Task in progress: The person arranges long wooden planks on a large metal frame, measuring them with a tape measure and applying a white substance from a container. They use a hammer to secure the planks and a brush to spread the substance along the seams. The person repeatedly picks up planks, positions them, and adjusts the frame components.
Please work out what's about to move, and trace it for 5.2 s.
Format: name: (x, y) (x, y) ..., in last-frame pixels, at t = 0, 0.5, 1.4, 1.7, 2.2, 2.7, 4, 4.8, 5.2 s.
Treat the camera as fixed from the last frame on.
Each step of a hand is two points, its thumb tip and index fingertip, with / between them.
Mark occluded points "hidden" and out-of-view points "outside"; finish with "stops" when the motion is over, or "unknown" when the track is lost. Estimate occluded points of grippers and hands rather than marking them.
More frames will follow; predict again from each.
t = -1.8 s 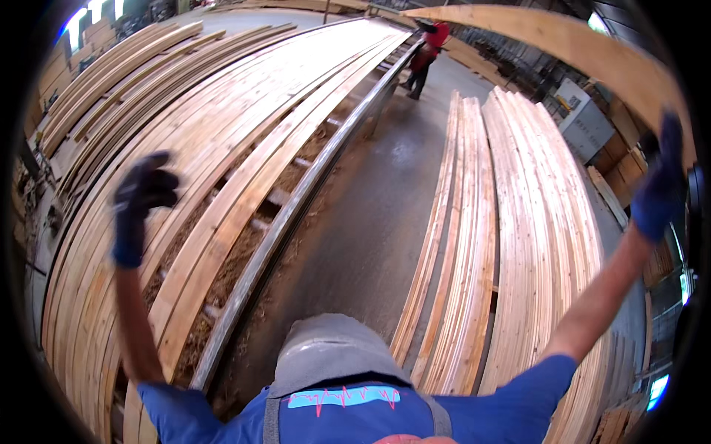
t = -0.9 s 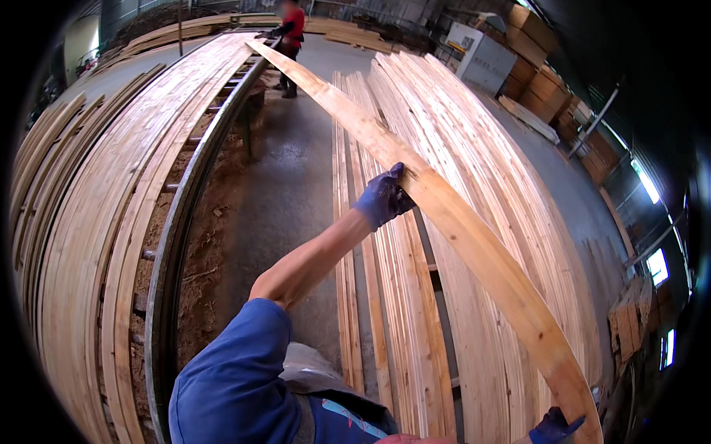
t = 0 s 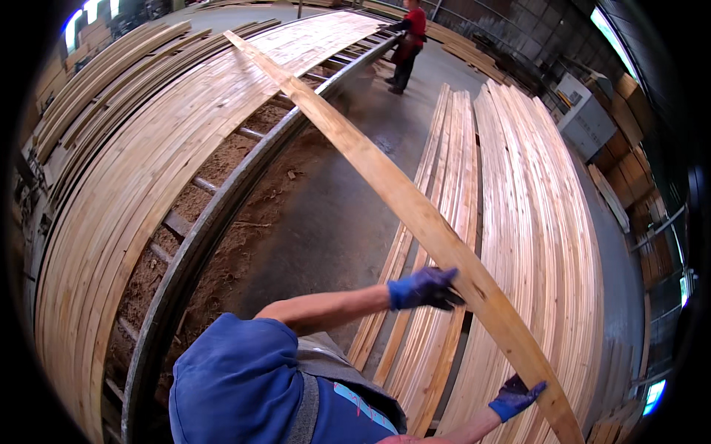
long wide wooden plank: (394, 189) (394, 212) (365, 76) (340, 19) outside (305, 0) (284, 126) (188, 228) (188, 228)
left hand: (443, 259)/(455, 265) (275, 115)/(295, 122) (202, 79)/(215, 74) (154, 76)/(161, 68) (128, 73)/(135, 67) (199, 44)/(199, 46) (296, 107)/(301, 112) (271, 122)/(273, 123) (207, 268)/(208, 258)
right hand: (545, 381)/(540, 366) (550, 363)/(545, 344) (528, 124)/(515, 119) (473, 34)/(460, 30) outside outside (334, 52)/(333, 53) (262, 127)/(258, 131) (195, 218)/(192, 222)

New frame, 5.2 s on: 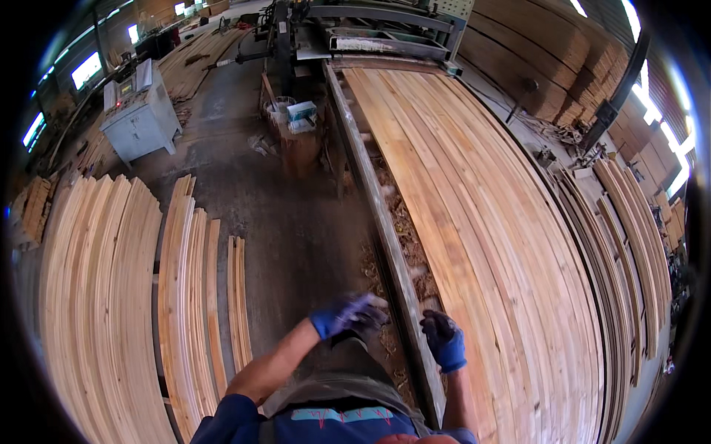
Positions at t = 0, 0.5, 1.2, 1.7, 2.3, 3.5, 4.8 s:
orange tape measure with yellow blade: hidden hidden (358, 36) (358, 36) (358, 36) (349, 18) (325, 113)
left hand: (370, 297)/(382, 306) (230, 282)/(234, 286) (375, 126)/(383, 116) (342, 78)/(345, 76) (306, 84)/(307, 83) (287, 89)/(288, 93) (327, 110)/(322, 114)
right hand: (427, 323)/(427, 318) (378, 159)/(392, 146) (395, 166)/(403, 151) (365, 99)/(371, 96) (338, 67)/(341, 67) (351, 20)/(351, 21) (320, 109)/(328, 110)

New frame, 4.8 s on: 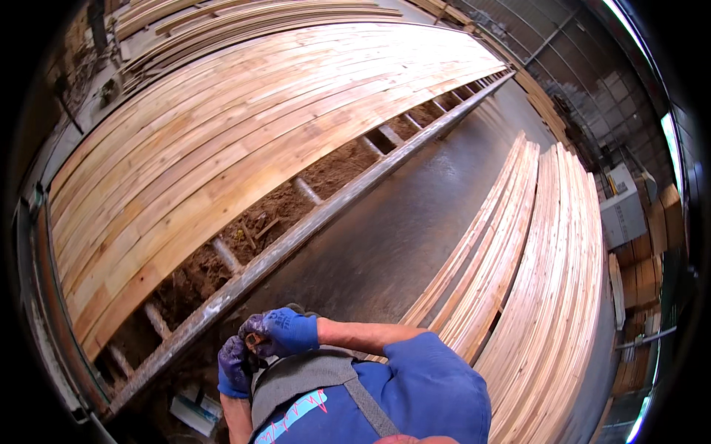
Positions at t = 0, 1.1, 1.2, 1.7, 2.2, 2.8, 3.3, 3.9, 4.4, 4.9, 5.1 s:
orange tape measure with yellow blade: (254, 337) (256, 223) (243, 201) (187, 136) (198, 153) (253, 246) stops
left hand: (242, 342)/(249, 349) (190, 252)/(213, 255) (196, 252)/(213, 252) (198, 264)/(214, 264) (195, 263)/(206, 262) (187, 263)/(199, 264) (184, 265)/(197, 266) (183, 263)/(194, 265) (183, 267)/(197, 267) (185, 262)/(199, 264) (187, 261)/(202, 263)
right hand: (259, 349)/(247, 336) (245, 229)/(247, 217) (233, 206)/(237, 199) (182, 139)/(186, 141) (192, 155)/(199, 159) (245, 241)/(249, 234) (244, 243)/(249, 236) stops

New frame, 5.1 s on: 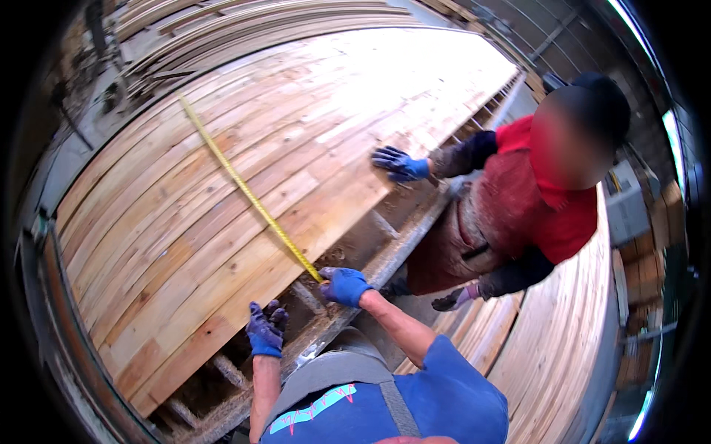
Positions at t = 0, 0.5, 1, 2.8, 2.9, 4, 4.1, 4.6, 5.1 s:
orange tape measure with yellow blade: (327, 283) (333, 280) (334, 276) (257, 304) (258, 299) (281, 360) (291, 362) (315, 382) (376, 408)
left hand: (251, 303)/(268, 303) (259, 299)/(271, 297) (257, 297)/(270, 294) (241, 301)/(249, 297) (256, 309)/(257, 300) (254, 339)/(252, 326) (258, 339)/(254, 327) (268, 340)/(266, 329) (265, 334)/(259, 322)
right hand: (324, 287)/(322, 276) (327, 284)/(327, 273) (330, 280)/(328, 274) (265, 315)/(269, 311) (265, 304)/(270, 300) (289, 369)/(286, 359) (299, 371)/(297, 366) (322, 388)/(319, 380) (383, 403)/(376, 399)

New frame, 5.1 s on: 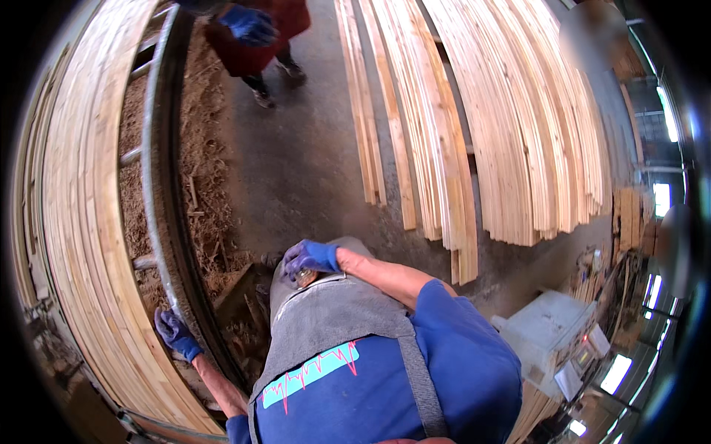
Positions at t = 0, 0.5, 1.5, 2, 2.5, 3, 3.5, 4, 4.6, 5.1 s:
long wide wooden plank: (108, 155) (108, 155) (108, 155) (125, 210) (144, 217) (143, 218) (131, 227) hidden hidden hidden
orange tape measure with yellow blade: (304, 274) (372, 264) (109, 299) (109, 299) (109, 299) (109, 299) (109, 299) hidden hidden hidden
left hand: (164, 313)/(158, 309) (216, 300)/(217, 292) (220, 403)/(218, 393) (204, 404)/(205, 394) (205, 401)/(209, 393) (214, 401)/(218, 387) (283, 303)/(279, 297) (325, 246)/(319, 238) (327, 238)/(324, 233) (355, 208)/(350, 218)
right hand: (290, 270)/(284, 270) (361, 253)/(357, 258) (113, 295)/(113, 283) (132, 209)/(140, 196) (122, 190)/(132, 192) (174, 214)/(183, 214) (370, 221)/(369, 229) (371, 205)/(366, 209) (394, 248)/(391, 247) (410, 341)/(408, 338)

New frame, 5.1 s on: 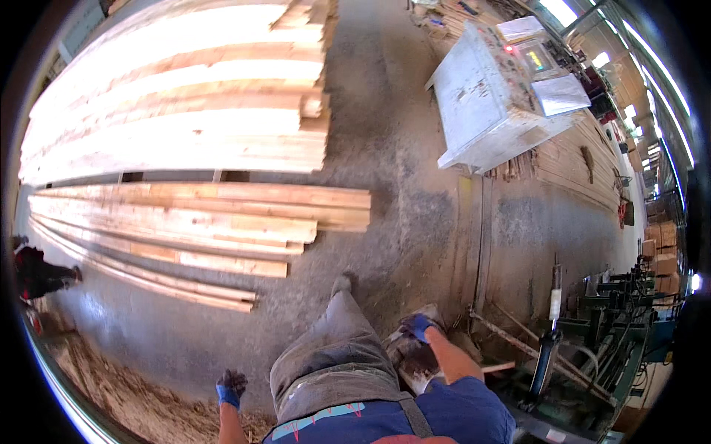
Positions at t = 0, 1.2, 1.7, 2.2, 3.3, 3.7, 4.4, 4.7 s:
long thin wooden strip: hidden hidden hidden hidden (476, 38) (478, 34) (478, 14) (465, 3)
left hand: (229, 370)/(239, 373) (369, 68)/(371, 73) (363, 12)/(365, 16) outside (428, 0)/(429, 2) (428, 1)/(429, 2) (455, 3)/(453, 5) outside
right hand: (403, 327)/(400, 325) (443, 57)/(442, 61) (442, 48)/(440, 47) (435, 17)/(433, 19) (449, 36)/(451, 40) (452, 32)/(450, 34) outside outside

